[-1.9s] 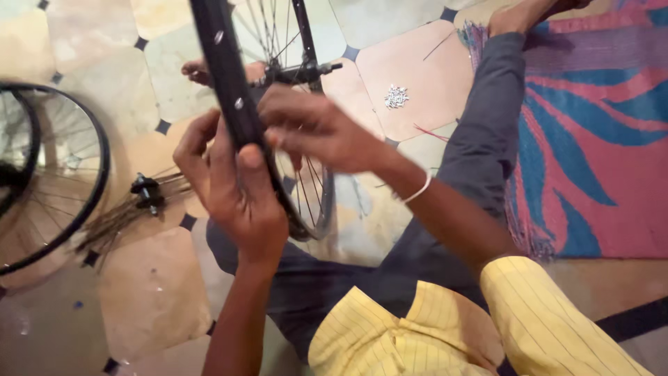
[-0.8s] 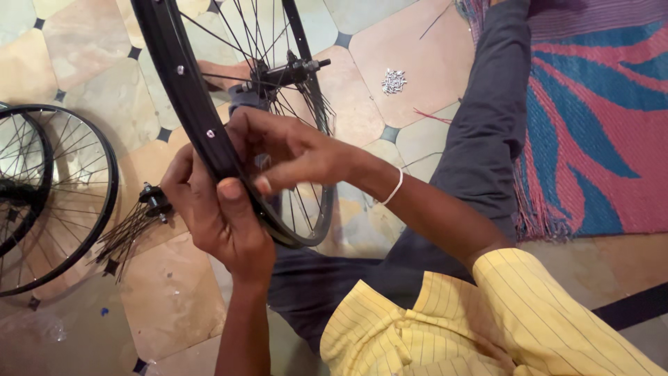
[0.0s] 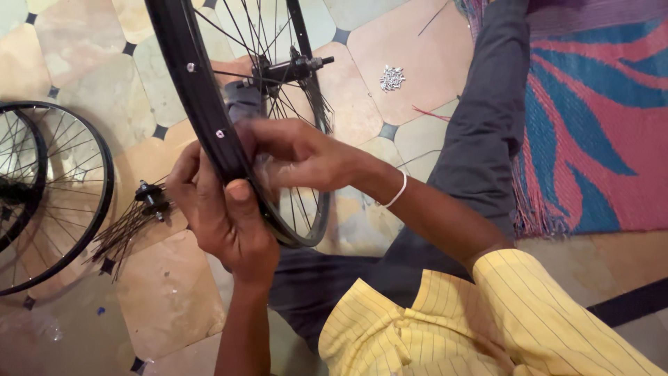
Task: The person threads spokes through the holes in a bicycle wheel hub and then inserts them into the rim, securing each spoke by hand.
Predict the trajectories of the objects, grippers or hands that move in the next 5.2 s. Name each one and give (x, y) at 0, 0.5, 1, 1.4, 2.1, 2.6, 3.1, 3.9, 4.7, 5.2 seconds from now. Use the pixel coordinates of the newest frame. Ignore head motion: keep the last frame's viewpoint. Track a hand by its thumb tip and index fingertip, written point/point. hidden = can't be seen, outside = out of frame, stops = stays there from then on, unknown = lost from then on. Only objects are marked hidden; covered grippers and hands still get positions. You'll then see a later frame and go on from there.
black bicycle wheel with hub and spokes: (253, 104) (255, 108) (262, 106) (267, 99) (269, 91) (270, 95) (287, 97) (277, 98) (274, 100) (270, 87)
thin black spoke: hidden hidden hidden hidden (341, 140) (328, 129) (309, 114) (311, 108) hidden hidden
left hand: (238, 184)/(219, 144) (238, 184)/(215, 150) (257, 217)/(244, 196) (302, 157)/(246, 147) (303, 158)/(246, 132) (310, 164)/(244, 129) (336, 173)/(261, 125) (322, 165)/(249, 127) (314, 162)/(267, 126) (339, 164)/(296, 141)
right hand: (255, 184)/(238, 158) (256, 174)/(227, 158) (267, 169)/(252, 142) (326, 128)/(322, 126) (344, 138)/(342, 124) (337, 154)/(329, 142) (315, 105)/(323, 108) (328, 110)/(334, 122) (372, 95)/(375, 90) (379, 104)/(382, 104)

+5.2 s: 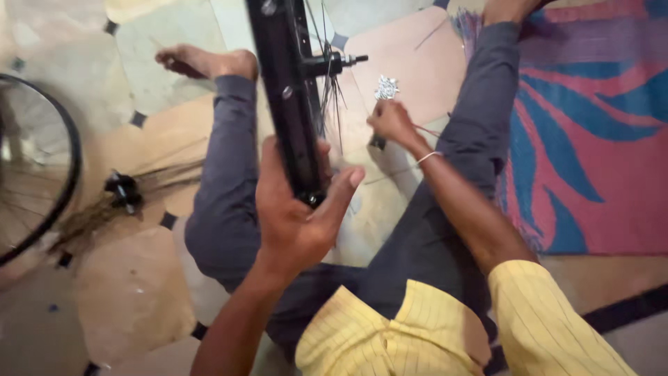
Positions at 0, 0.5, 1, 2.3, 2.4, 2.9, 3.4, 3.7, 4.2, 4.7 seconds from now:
black bicycle wheel with hub and spokes: (297, 84) (303, 104) (298, 96) (270, 116) (273, 109) (275, 119) (287, 112) (291, 116) (289, 102) (295, 98)
small silver spoke nipple: (380, 103) (332, 151) hidden hidden hidden hidden hidden hidden hidden hidden
left hand: (360, 169)/(318, 143) (371, 172)/(330, 150) (360, 186)/(318, 143) (266, 187)/(246, 142) (267, 186)/(245, 143) (274, 184)/(253, 140) (275, 201)/(266, 189) (333, 178)/(283, 145) (353, 198)/(287, 169) (357, 200)/(314, 162)
right hand: (372, 112)/(375, 112) (349, 140)/(337, 102) (310, 173)/(273, 163) (309, 192)/(271, 150) (288, 152)/(265, 164) (316, 184)/(271, 140) (322, 122)/(311, 113) (301, 126)/(297, 97) (382, 109)/(387, 105) (383, 106)/(390, 104)

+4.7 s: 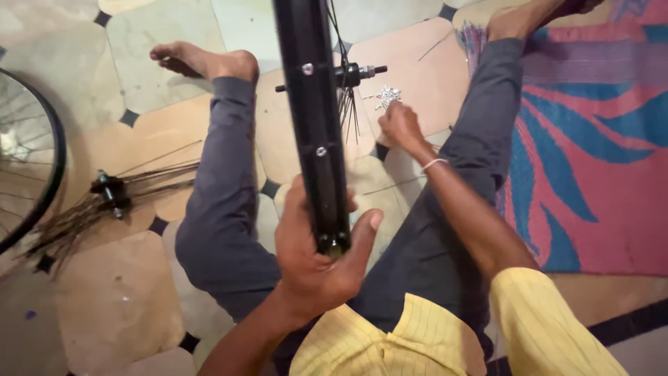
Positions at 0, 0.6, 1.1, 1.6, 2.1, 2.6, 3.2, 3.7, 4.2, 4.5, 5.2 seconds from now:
black bicycle wheel with hub and spokes: (322, 104) (330, 116) (324, 114) (298, 130) (316, 121) (317, 123) (321, 146) (318, 143) (317, 149) (326, 128) (334, 103)
small silver spoke nipple: (388, 106) (353, 214) hidden hidden hidden hidden hidden hidden hidden hidden hidden
left hand: (379, 212)/(338, 172) (388, 204)/(358, 182) (382, 213)/(357, 180) (300, 222)/(280, 174) (294, 236)/(270, 179) (304, 230)/(279, 173) (306, 227)/(283, 171) (310, 224)/(281, 164) (318, 268)/(316, 252) (354, 194)/(300, 169) (344, 196)/(290, 155)
right hand: (382, 111)/(389, 109) (369, 213)/(349, 192) (353, 208)/(320, 202) (310, 194)/(279, 171) (313, 226)/(276, 186) (310, 221)/(289, 186) (325, 215)/(287, 170) (305, 212)/(274, 166) (368, 144)/(366, 133) (363, 148)/(362, 138) (354, 172)/(355, 163)

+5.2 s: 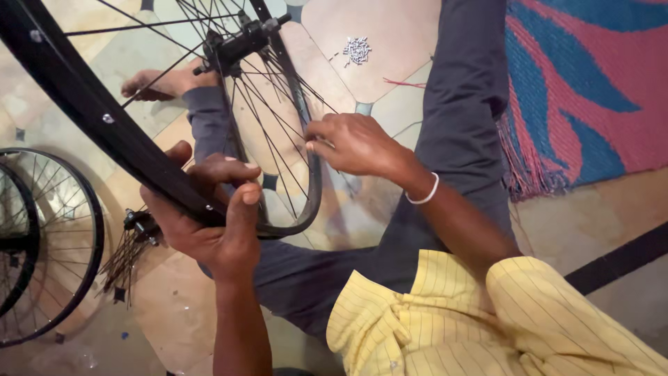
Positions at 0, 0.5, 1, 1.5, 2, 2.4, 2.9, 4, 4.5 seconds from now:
black bicycle wheel with hub and spokes: (204, 94) (198, 95) (197, 101) (198, 100) (205, 101) (196, 107) (194, 110) (186, 128) (178, 149)
thin black spoke: hidden (292, 93) (312, 118) (245, 123) (249, 119) (236, 130) (234, 126) hidden hidden
small silver spoke nipple: hidden hidden hidden hidden hidden hidden hidden (212, 171) (172, 234)
left hand: (254, 177)/(185, 157) (246, 178)/(183, 158) (250, 178)/(191, 161) (267, 200)/(183, 162) (277, 182)/(203, 159) (258, 178)/(186, 157) (264, 177)/(202, 161) (290, 190)/(222, 170) (278, 206)/(211, 186)
right hand: (309, 142)/(311, 133) (287, 80)/(295, 78) (285, 96)/(302, 98) (264, 148)/(242, 137) (261, 73)/(275, 83) (286, 132)/(299, 128) (277, 78)/(270, 62) (218, 149)/(190, 106) (190, 219)/(135, 210)

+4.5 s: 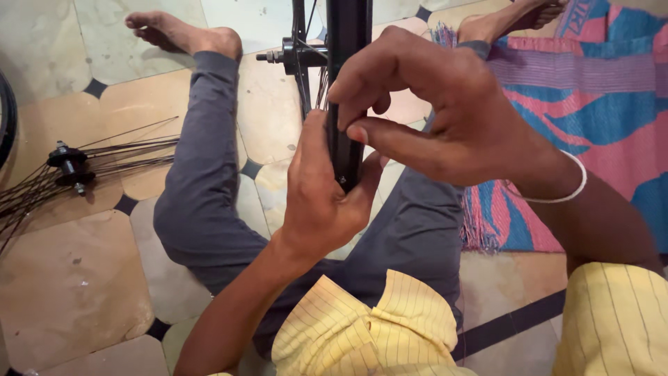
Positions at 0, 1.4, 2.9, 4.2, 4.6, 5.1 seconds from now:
black bicycle wheel with hub and spokes: (329, 73) (327, 80) (313, 47) (328, 87) stops
small silver spoke nipple: hidden hidden hidden (396, 90) (355, 161) hidden
left hand: (381, 157)/(346, 116) (319, 156)/(302, 114) (340, 151)/(297, 114) (389, 174)/(355, 137) (388, 176)/(362, 143) (382, 190)/(360, 140)
right hand: (360, 126)/(343, 93) (335, 159)/(295, 120) (359, 91)/(361, 87) (400, 88)/(394, 72) (384, 158)/(350, 134) (356, 163)/(323, 148)

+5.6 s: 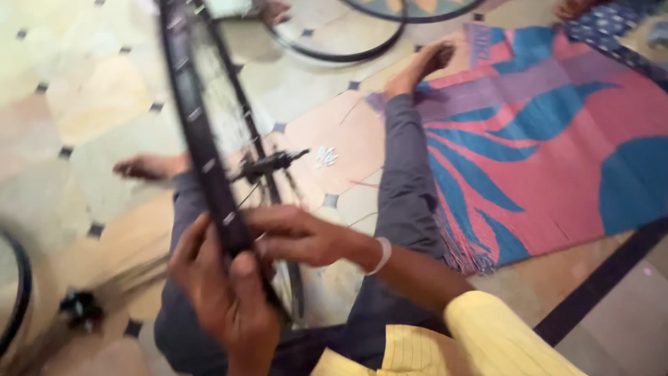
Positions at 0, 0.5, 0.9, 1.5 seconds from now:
black bicycle wheel with hub and spokes: (232, 167) (250, 147) (244, 148) (240, 147)
right hand: (263, 247)/(236, 235) (261, 237)/(237, 244) (271, 262)/(239, 242) (264, 267)/(233, 239)

